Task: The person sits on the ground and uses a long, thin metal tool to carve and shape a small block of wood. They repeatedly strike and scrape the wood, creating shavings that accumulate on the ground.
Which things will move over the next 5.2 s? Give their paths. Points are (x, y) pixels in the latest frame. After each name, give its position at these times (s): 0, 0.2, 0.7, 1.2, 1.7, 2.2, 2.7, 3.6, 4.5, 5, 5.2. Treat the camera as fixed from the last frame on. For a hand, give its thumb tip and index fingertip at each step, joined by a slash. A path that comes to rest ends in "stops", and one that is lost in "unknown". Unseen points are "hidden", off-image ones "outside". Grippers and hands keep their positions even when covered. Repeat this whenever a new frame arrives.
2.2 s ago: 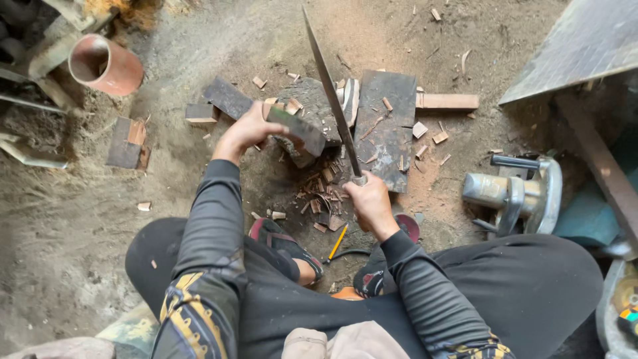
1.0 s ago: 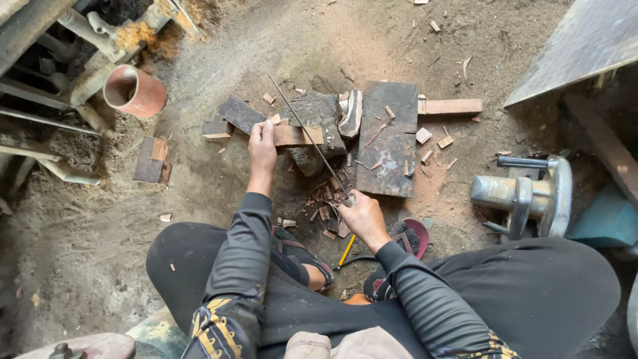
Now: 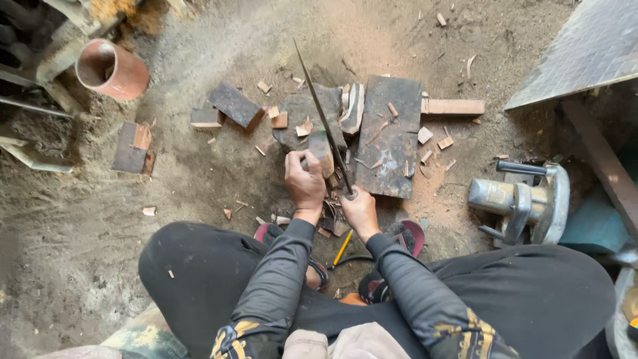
machete with wooden handle: (328, 132) (332, 133) (324, 129) (332, 71) (330, 127) (338, 116) (320, 120) (322, 97) (326, 66) (326, 133) (323, 84)
left hand: (307, 152)/(305, 158) (297, 141)/(297, 150) (288, 137)/(294, 146) (289, 141)/(294, 148) (290, 138)/(293, 146) (295, 149)/(298, 153) (291, 154)/(296, 156) (296, 152)/(302, 151) (283, 149)/(289, 154) stops
right hand: (343, 192)/(345, 193) (341, 195)/(344, 200) (346, 189)/(347, 188) (349, 175)/(358, 184) (340, 191)/(344, 195) (353, 174)/(356, 175) (349, 181)/(350, 179) (352, 176)/(355, 180) (345, 172)/(353, 177) (337, 188)/(341, 192) (345, 173)/(347, 173)

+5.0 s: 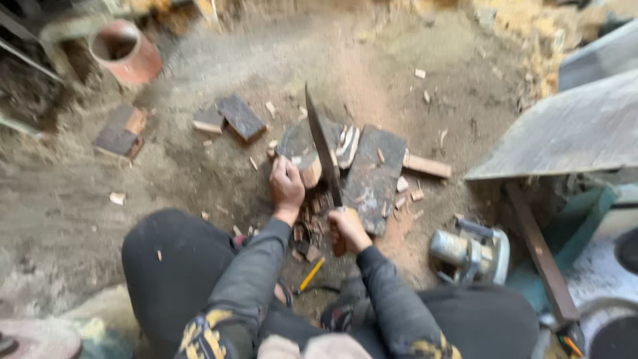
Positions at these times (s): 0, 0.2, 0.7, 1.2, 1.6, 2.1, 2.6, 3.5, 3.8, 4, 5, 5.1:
machete with wooden handle: (326, 160) (336, 116) (323, 161) (331, 147) (343, 160) (310, 170) (284, 129) (296, 153) (299, 170) (232, 110) (310, 146) (283, 149)
wood block being carved: (310, 171) (308, 170) (302, 171) (306, 171) (287, 169) (296, 170) (295, 166) (289, 168) stops
left hand: (289, 162)/(291, 167) (287, 164)/(290, 168) (278, 167)/(284, 170) (289, 157)/(294, 161) (251, 151)/(265, 157) (271, 139)/(278, 146) (268, 137)/(271, 146) (261, 145)/(268, 153) (262, 145)/(268, 151) (261, 146)/(267, 152) (262, 142)/(265, 149) (262, 146)/(267, 157)
right hand: (324, 213)/(327, 217) (336, 199)/(338, 199) (320, 215)/(323, 220) (339, 221)/(340, 214) (347, 242)/(353, 233) (331, 240)/(336, 237) (326, 220)/(334, 225) (320, 216)/(324, 218) (316, 219)/(322, 221) (315, 217)/(323, 217) stops

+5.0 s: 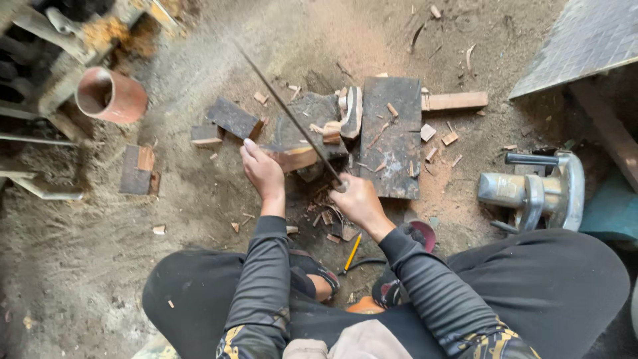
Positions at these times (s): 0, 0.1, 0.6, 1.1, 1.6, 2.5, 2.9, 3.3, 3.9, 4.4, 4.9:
machete with wooden handle: (299, 126) (270, 141) (278, 113) (300, 129) (312, 140) (321, 142) (301, 134) (294, 147) (287, 145) (292, 150) (268, 128)
left hand: (246, 141)/(257, 145) (250, 144)/(262, 151) (251, 142)/(263, 150) (261, 133)/(267, 141) (271, 128)/(274, 137) (247, 143)/(262, 147) (263, 149)/(270, 145) (273, 152)/(285, 152) (274, 156)/(284, 152) (276, 156)/(289, 160) (274, 154)/(286, 155)
right hand: (334, 193)/(339, 187) (330, 196)/(336, 193) (335, 191)/(340, 194) (336, 193)/(338, 190) (341, 195)/(348, 191) (341, 198)/(345, 203) (341, 210)/(345, 200) (335, 218)/(338, 206) (329, 214)/(331, 210) (333, 207)/(339, 209) (331, 202)/(339, 203)

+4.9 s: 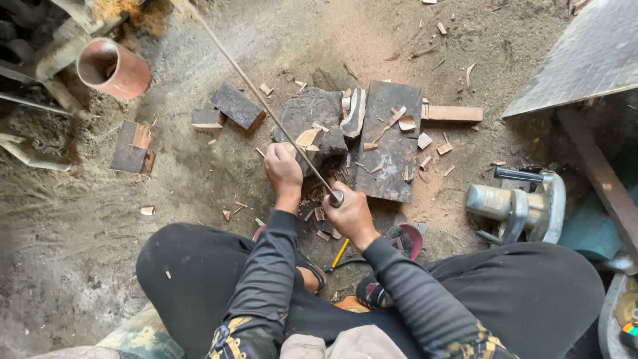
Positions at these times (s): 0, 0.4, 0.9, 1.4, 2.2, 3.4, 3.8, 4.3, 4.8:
machete with wooden handle: (275, 118) (317, 148) (350, 117) (315, 134) (291, 138) (287, 115) (284, 114) (307, 130) (301, 132)
left hand: (278, 145)/(288, 148) (280, 147)/(289, 146) (313, 142)/(300, 131) (301, 150)/(280, 126) (297, 164)/(264, 146) stops
right hand: (329, 198)/(336, 199) (324, 210)/(331, 210) (362, 217)/(365, 218) (342, 213)/(348, 199) (330, 201)/(334, 197) (328, 191)/(336, 197) (328, 198)/(331, 193) stops

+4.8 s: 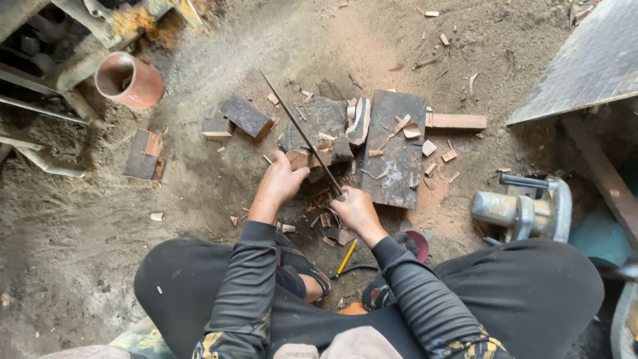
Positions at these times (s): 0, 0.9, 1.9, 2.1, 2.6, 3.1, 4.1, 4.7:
machete with wooden handle: (306, 140) (315, 123) (340, 107) (335, 113) (333, 144) (334, 152) (319, 137) (340, 153)
wood block being carved: (307, 160) (303, 153) (317, 153) (316, 152) (317, 158) (318, 160) (319, 151) (310, 156)
left hand: (305, 169)/(274, 154) (301, 159)/(281, 154) (313, 168)/(315, 169) (315, 169)/(317, 172) (320, 172)/(318, 173) (322, 171)/(321, 174) (316, 164)/(310, 171) (310, 169)/(290, 171)
right hand: (331, 202)/(335, 195) (338, 198)/(340, 192) (344, 194)/(348, 188) (342, 193)/(345, 190) (342, 202)/(350, 201) (338, 203)/(340, 206) (347, 201)/(352, 197) (342, 196)/(350, 197)

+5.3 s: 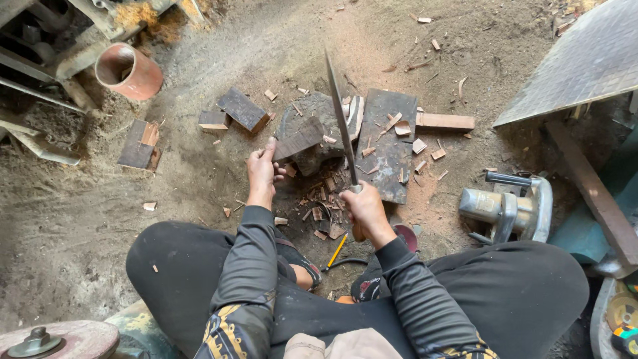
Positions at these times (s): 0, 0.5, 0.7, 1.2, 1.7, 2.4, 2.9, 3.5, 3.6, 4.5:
machete with wooden handle: (345, 135) (333, 143) (335, 144) (334, 145) (334, 142) (375, 98) (328, 109) (325, 136) (325, 140) (316, 138)
wood block being carved: (298, 139) (299, 145) (297, 145) (307, 150) (299, 145) (307, 148) (308, 149) (297, 143) (292, 145) (295, 137)
left hand: (272, 138)/(273, 151) (275, 141)/(280, 152) (272, 139)/(277, 155) (289, 136)/(274, 144) (285, 167)/(278, 152) (288, 166)/(285, 152) (292, 169)/(287, 152) (287, 138)/(288, 148) (281, 131)/(283, 138) (256, 105)/(274, 119)
right hand: (342, 193)/(347, 192) (341, 202)/(350, 189) (344, 202)/(354, 188) (343, 203)/(352, 193) (343, 201)/(348, 195) (355, 179)/(359, 186) (346, 189)/(346, 185) (340, 201)/(352, 192) (341, 201)/(348, 197) (339, 201)/(345, 193)

